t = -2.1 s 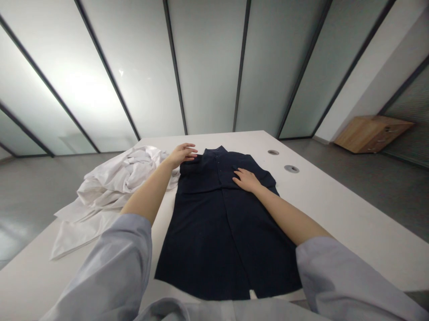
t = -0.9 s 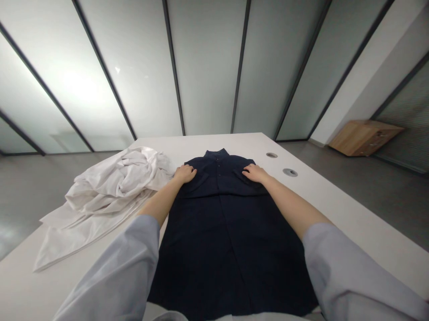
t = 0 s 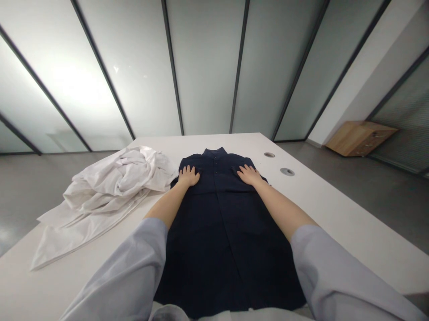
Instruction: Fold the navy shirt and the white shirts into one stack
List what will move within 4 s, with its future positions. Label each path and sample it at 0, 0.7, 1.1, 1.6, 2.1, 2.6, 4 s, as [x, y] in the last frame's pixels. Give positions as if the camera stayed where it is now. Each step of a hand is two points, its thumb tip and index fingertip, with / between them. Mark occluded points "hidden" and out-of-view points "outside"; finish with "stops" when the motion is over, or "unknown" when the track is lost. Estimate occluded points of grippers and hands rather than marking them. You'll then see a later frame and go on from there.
navy shirt: [223, 217] [222, 220] [222, 226] [222, 225] [222, 225] [223, 226] [225, 225]
left hand: [198, 173]/[193, 167] [200, 171]/[199, 166] [202, 182]/[198, 175] [201, 168]/[199, 164] [200, 165]/[202, 161] [199, 173]/[199, 169] [206, 176]/[198, 169]
right hand: [238, 171]/[239, 167] [235, 172]/[234, 167] [233, 180]/[234, 173] [235, 168]/[232, 165] [236, 163]/[234, 159] [237, 171]/[233, 169] [225, 175]/[230, 172]

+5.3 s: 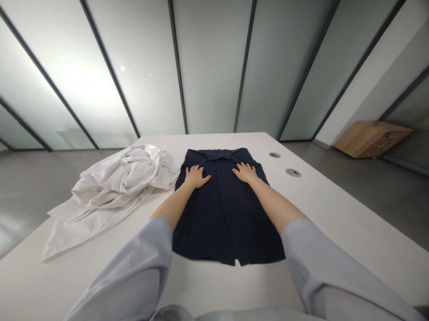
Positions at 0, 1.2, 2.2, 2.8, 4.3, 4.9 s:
navy shirt: [224, 202] [224, 200] [222, 202] [222, 202] [227, 177] [218, 170]
left hand: [211, 176]/[203, 169] [203, 190]/[199, 181] [199, 190]/[197, 182] [196, 188]/[195, 182] [183, 180]/[188, 169] [187, 184]/[187, 177]
right hand: [233, 170]/[237, 165] [237, 193]/[240, 184] [237, 192]/[240, 183] [243, 191]/[243, 184] [280, 179]/[271, 172] [245, 185]/[246, 178]

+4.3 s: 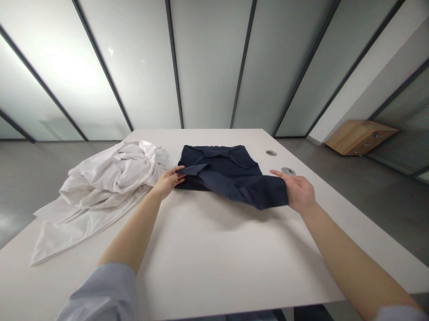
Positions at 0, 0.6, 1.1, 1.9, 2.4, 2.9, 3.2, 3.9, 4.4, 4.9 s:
navy shirt: [225, 176] [216, 168] [219, 178] [220, 179] [221, 179] [218, 180] [217, 180] [219, 178] [221, 166] [219, 174]
left hand: [179, 178]/[185, 167] [183, 182]/[183, 175] [190, 178]/[186, 169] [188, 183]/[186, 180] [184, 180]/[180, 183] [179, 170]/[182, 167] [172, 167]/[179, 167] [178, 161]/[180, 156] [191, 147]/[184, 138] [201, 182]/[198, 173]
right hand: [278, 180]/[269, 172] [242, 183]/[243, 176] [252, 178]/[255, 175] [249, 181]/[249, 176] [248, 180]/[249, 176] [247, 174]/[251, 176] [249, 172]/[247, 171] [269, 167]/[264, 167] [252, 153]/[258, 144] [235, 182]/[240, 174]

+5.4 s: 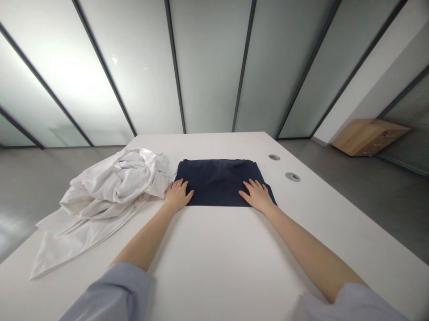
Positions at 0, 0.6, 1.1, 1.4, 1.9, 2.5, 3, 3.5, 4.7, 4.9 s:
navy shirt: [219, 183] [219, 183] [219, 183] [219, 182] [220, 182] [220, 181] [221, 182] [220, 182] [220, 199] [222, 200]
left hand: [192, 190]/[189, 182] [191, 189]/[184, 178] [184, 187]/[180, 180] [180, 181]/[182, 178] [182, 187]/[180, 178] [182, 186]/[180, 176] [182, 187]/[180, 176] [181, 185]/[178, 178] [192, 198]/[188, 189] [184, 181]/[178, 175]
right hand: [240, 191]/[243, 182] [244, 189]/[248, 181] [255, 186]/[260, 180] [258, 185]/[260, 179] [257, 187]/[260, 183] [256, 187]/[259, 183] [256, 187]/[260, 183] [257, 185]/[261, 180] [248, 200]/[249, 191] [257, 184]/[260, 180]

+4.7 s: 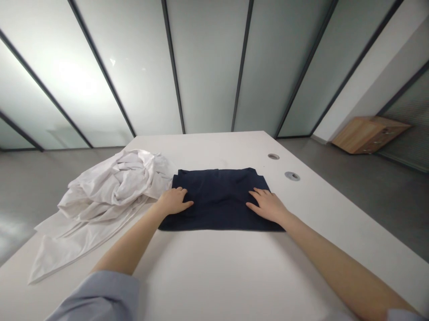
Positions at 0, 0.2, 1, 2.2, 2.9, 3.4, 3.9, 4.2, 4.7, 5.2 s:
navy shirt: [220, 199] [222, 200] [223, 192] [220, 196] [222, 190] [224, 201] [224, 205] [226, 207] [223, 205] [222, 202]
left hand: [192, 198]/[188, 190] [184, 181]/[178, 176] [175, 164]/[175, 160] [200, 193]/[201, 189] [209, 196]/[204, 192] [206, 194]/[203, 183] [202, 191]/[191, 182] [203, 193]/[201, 186] [198, 184]/[201, 177] [196, 192]/[200, 178]
right hand: [248, 199]/[249, 191] [257, 184]/[260, 179] [270, 166]/[270, 164] [232, 201]/[228, 192] [248, 189]/[240, 187] [247, 187]/[252, 185] [246, 187]/[245, 178] [247, 187]/[246, 182] [247, 184]/[242, 179] [246, 191]/[239, 182]

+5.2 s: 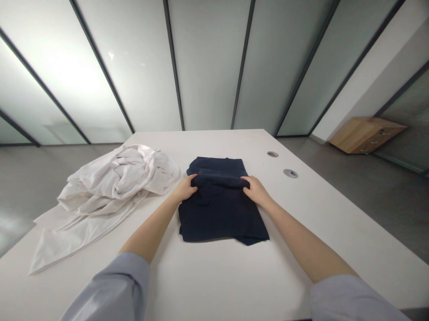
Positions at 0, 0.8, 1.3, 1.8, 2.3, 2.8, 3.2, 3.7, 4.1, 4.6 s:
navy shirt: [221, 198] [217, 164] [215, 174] [215, 176] [216, 181] [215, 183] [214, 184] [210, 184] [217, 177] [292, 167]
left hand: [195, 188]/[199, 174] [192, 150]/[190, 146] [188, 188]/[195, 182] [190, 192]/[196, 182] [191, 177]/[190, 178] [182, 175]/[178, 164] [198, 185]/[196, 176] [188, 178]/[184, 167] [188, 180]/[188, 175] [187, 181]/[187, 173]
right hand: [245, 188]/[238, 179] [250, 148]/[247, 146] [243, 188]/[239, 186] [243, 190]/[236, 188] [244, 178]/[242, 181] [247, 175]/[248, 168] [233, 188]/[231, 180] [227, 192]/[224, 179] [226, 188]/[225, 179] [285, 173]/[291, 172]

